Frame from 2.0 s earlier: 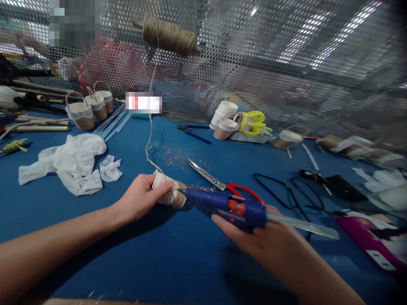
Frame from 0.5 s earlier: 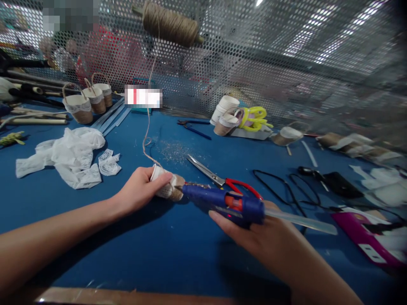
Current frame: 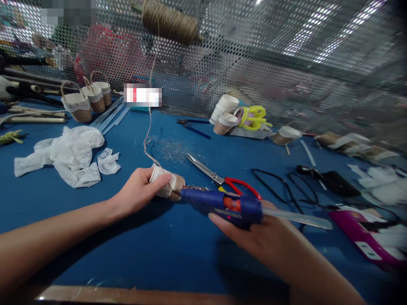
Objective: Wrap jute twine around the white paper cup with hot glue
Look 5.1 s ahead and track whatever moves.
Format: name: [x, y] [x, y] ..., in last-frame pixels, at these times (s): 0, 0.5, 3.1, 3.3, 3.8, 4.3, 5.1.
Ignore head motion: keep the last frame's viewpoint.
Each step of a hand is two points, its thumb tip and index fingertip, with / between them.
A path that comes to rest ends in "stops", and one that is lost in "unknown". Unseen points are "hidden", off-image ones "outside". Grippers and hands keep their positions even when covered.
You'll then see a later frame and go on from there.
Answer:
white paper cup partly wrapped in twine: [168, 184] [167, 183] [168, 186] [168, 186] [168, 185] [171, 190] [177, 200]
blue hot glue gun: [225, 205] [227, 202] hidden [219, 185] [227, 147] [224, 156] [224, 156]
jute twine strand: [146, 139] [146, 139] [146, 139] [146, 139] [146, 139] [146, 139] [199, 142]
left hand: [172, 175]/[173, 184] [173, 175]/[177, 182] [171, 179]/[171, 190] [172, 180]/[171, 191] [171, 180]/[171, 189] [174, 189]/[172, 198] [183, 195]/[184, 200]
right hand: [218, 211]/[215, 220] [227, 212]/[211, 216] unknown

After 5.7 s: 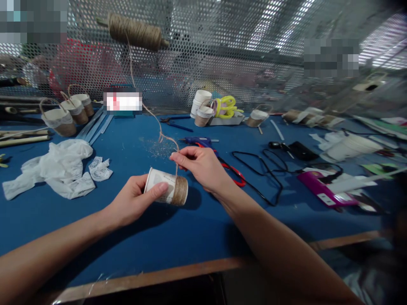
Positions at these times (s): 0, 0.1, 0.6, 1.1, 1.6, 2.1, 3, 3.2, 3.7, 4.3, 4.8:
white paper cup partly wrapped in twine: [167, 187] [167, 187] [167, 185] [164, 184] [159, 175] [155, 173] [154, 175] [163, 187] [170, 199] [156, 179] [157, 185]
jute twine strand: [172, 140] [171, 140] [166, 143] [162, 144] [144, 142] [144, 142] [144, 142] [151, 146] [158, 151] [143, 148] [139, 148]
left hand: [168, 185]/[175, 186] [168, 185]/[174, 187] [165, 185]/[171, 188] [165, 181]/[169, 186] [159, 172]/[166, 173] [161, 175]/[161, 169] [161, 183]/[160, 176] [169, 199]/[167, 193] [174, 209]/[174, 203] [158, 174]/[160, 182] [157, 172]/[158, 190]
right hand: [170, 155]/[173, 163] [170, 155]/[172, 162] [167, 160]/[170, 168] [165, 163]/[167, 169] [175, 150]/[172, 160] [168, 184]/[165, 164] [164, 184]/[163, 167] [165, 165]/[163, 169] [166, 164]/[167, 167] [163, 165]/[156, 165] [162, 170]/[155, 165]

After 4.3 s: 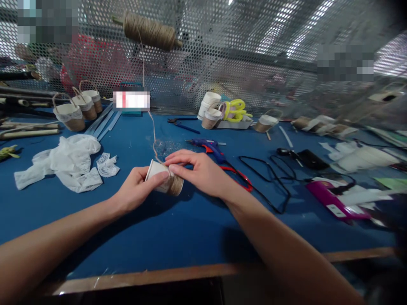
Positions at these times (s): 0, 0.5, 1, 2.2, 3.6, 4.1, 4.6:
blue hot glue gun: [210, 147] [210, 147] [210, 146] [208, 166] [211, 171] [210, 173] [209, 175]
left hand: [168, 174]/[168, 182] [166, 172]/[166, 189] [162, 168]/[164, 184] [162, 167]/[167, 178] stops
right hand: [173, 165]/[165, 164] [172, 170]/[164, 165] [213, 155]/[215, 155] [198, 179]/[216, 191] [203, 184]/[220, 193] [202, 185]/[216, 192] [202, 186]/[202, 188]

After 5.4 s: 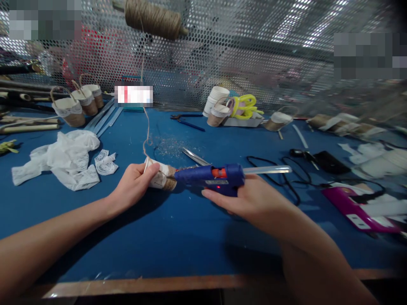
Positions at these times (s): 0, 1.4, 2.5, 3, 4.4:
blue hot glue gun: [212, 178] [216, 170] [216, 170] [216, 173] [214, 169]
left hand: [161, 164]/[166, 178] [162, 174]/[161, 188] [161, 174]/[161, 188] [159, 168]/[162, 180] [161, 171]/[161, 185]
right hand: [203, 189]/[211, 195] [206, 185]/[228, 197] [205, 186]/[232, 199] [205, 187]/[229, 204] [202, 183]/[224, 197]

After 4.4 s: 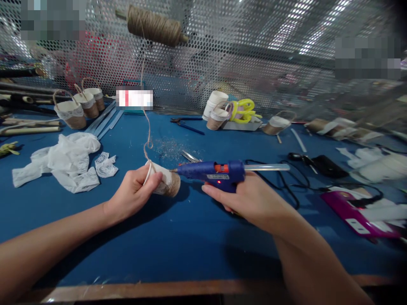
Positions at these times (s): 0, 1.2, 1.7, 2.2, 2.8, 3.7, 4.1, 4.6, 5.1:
white paper cup partly wrapped in twine: [163, 180] [166, 188] [167, 185] [172, 193] [172, 192] [170, 190] [165, 175] stops
blue hot glue gun: [213, 173] [214, 150] stops
jute twine strand: [148, 141] [144, 145] [185, 125] [185, 132] [182, 138] [176, 141] [160, 140] stops
left hand: [160, 174]/[160, 188] [163, 176]/[160, 192] [168, 175]/[171, 186] [172, 189]/[178, 197] [170, 191]/[170, 204] [167, 189]/[168, 202] [163, 185]/[167, 189] [165, 172]/[170, 173] [170, 188]/[174, 182]
right hand: [201, 186]/[223, 201] [144, 163]/[149, 171] [185, 151]/[183, 157] [180, 158]/[188, 169] [176, 162]/[179, 172] [171, 165]/[175, 175] [181, 163]/[174, 169] [173, 176]/[172, 161] [173, 179]/[170, 164]

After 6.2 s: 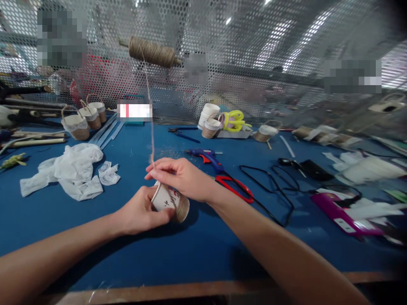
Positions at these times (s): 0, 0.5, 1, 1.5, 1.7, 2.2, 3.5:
white paper cup partly wrapped in twine: [170, 202] [177, 217] [165, 190] [165, 190] [165, 191] [161, 186] [162, 186]
blue hot glue gun: [207, 158] [207, 158] [206, 156] [220, 148] [211, 159] [218, 182] [214, 186]
jute twine strand: [153, 152] [144, 147] [155, 149] stops
left hand: [174, 214]/[168, 214] [182, 231]/[173, 239] [172, 199]/[170, 198] [171, 198]/[170, 198] [172, 195]/[170, 198] [167, 190]/[169, 191] [166, 193]/[165, 200]
right hand: [151, 173]/[144, 180] [142, 152]/[140, 160] [206, 156]/[208, 155] [211, 159]/[212, 157] [202, 174]/[198, 170] [204, 194]/[232, 213] [219, 197]/[202, 199]

